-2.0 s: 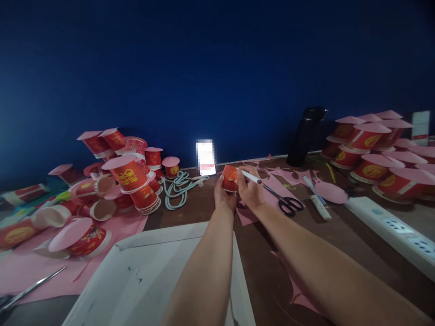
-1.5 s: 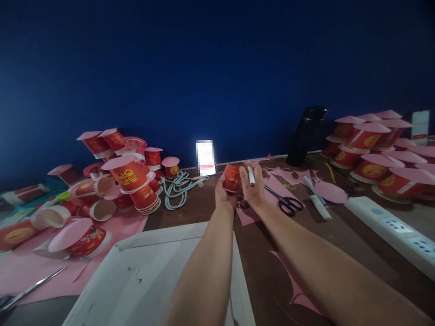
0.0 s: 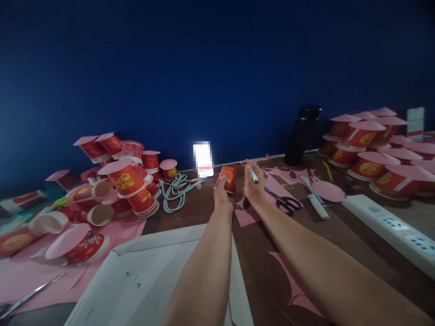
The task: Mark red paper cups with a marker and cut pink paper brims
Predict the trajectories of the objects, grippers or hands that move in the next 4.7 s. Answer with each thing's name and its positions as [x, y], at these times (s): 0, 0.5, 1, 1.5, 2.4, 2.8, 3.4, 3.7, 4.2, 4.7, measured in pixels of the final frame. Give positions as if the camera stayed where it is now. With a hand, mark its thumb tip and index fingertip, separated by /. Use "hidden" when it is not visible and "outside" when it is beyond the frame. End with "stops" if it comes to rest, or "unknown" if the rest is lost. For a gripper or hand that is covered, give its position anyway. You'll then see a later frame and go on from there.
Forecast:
white marker: [253, 174] [245, 178] stops
right hand: [248, 167]/[245, 163] [237, 172]/[237, 170] stops

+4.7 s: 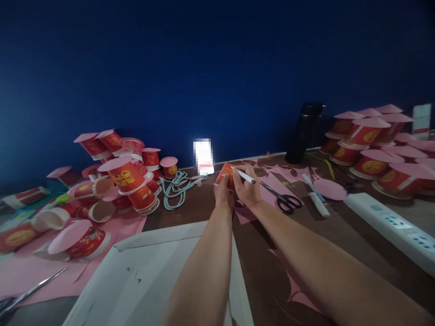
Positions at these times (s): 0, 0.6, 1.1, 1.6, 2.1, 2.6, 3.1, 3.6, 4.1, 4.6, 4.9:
left hand: [229, 172]/[229, 174] [231, 173]/[229, 173] [233, 172]/[231, 172] [232, 172]/[231, 173] [231, 173]/[229, 172] [233, 173]/[231, 172] [237, 172]/[234, 172] [237, 174]/[235, 174] [230, 173]/[229, 174] stops

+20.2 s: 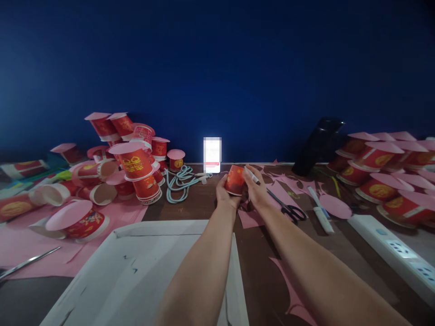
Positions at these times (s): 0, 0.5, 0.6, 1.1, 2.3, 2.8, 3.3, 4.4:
left hand: [228, 175]/[231, 174] [249, 175]/[248, 171] [243, 174]/[243, 172] [234, 175]/[235, 174] [238, 175]/[237, 174] [236, 175]/[235, 174] stops

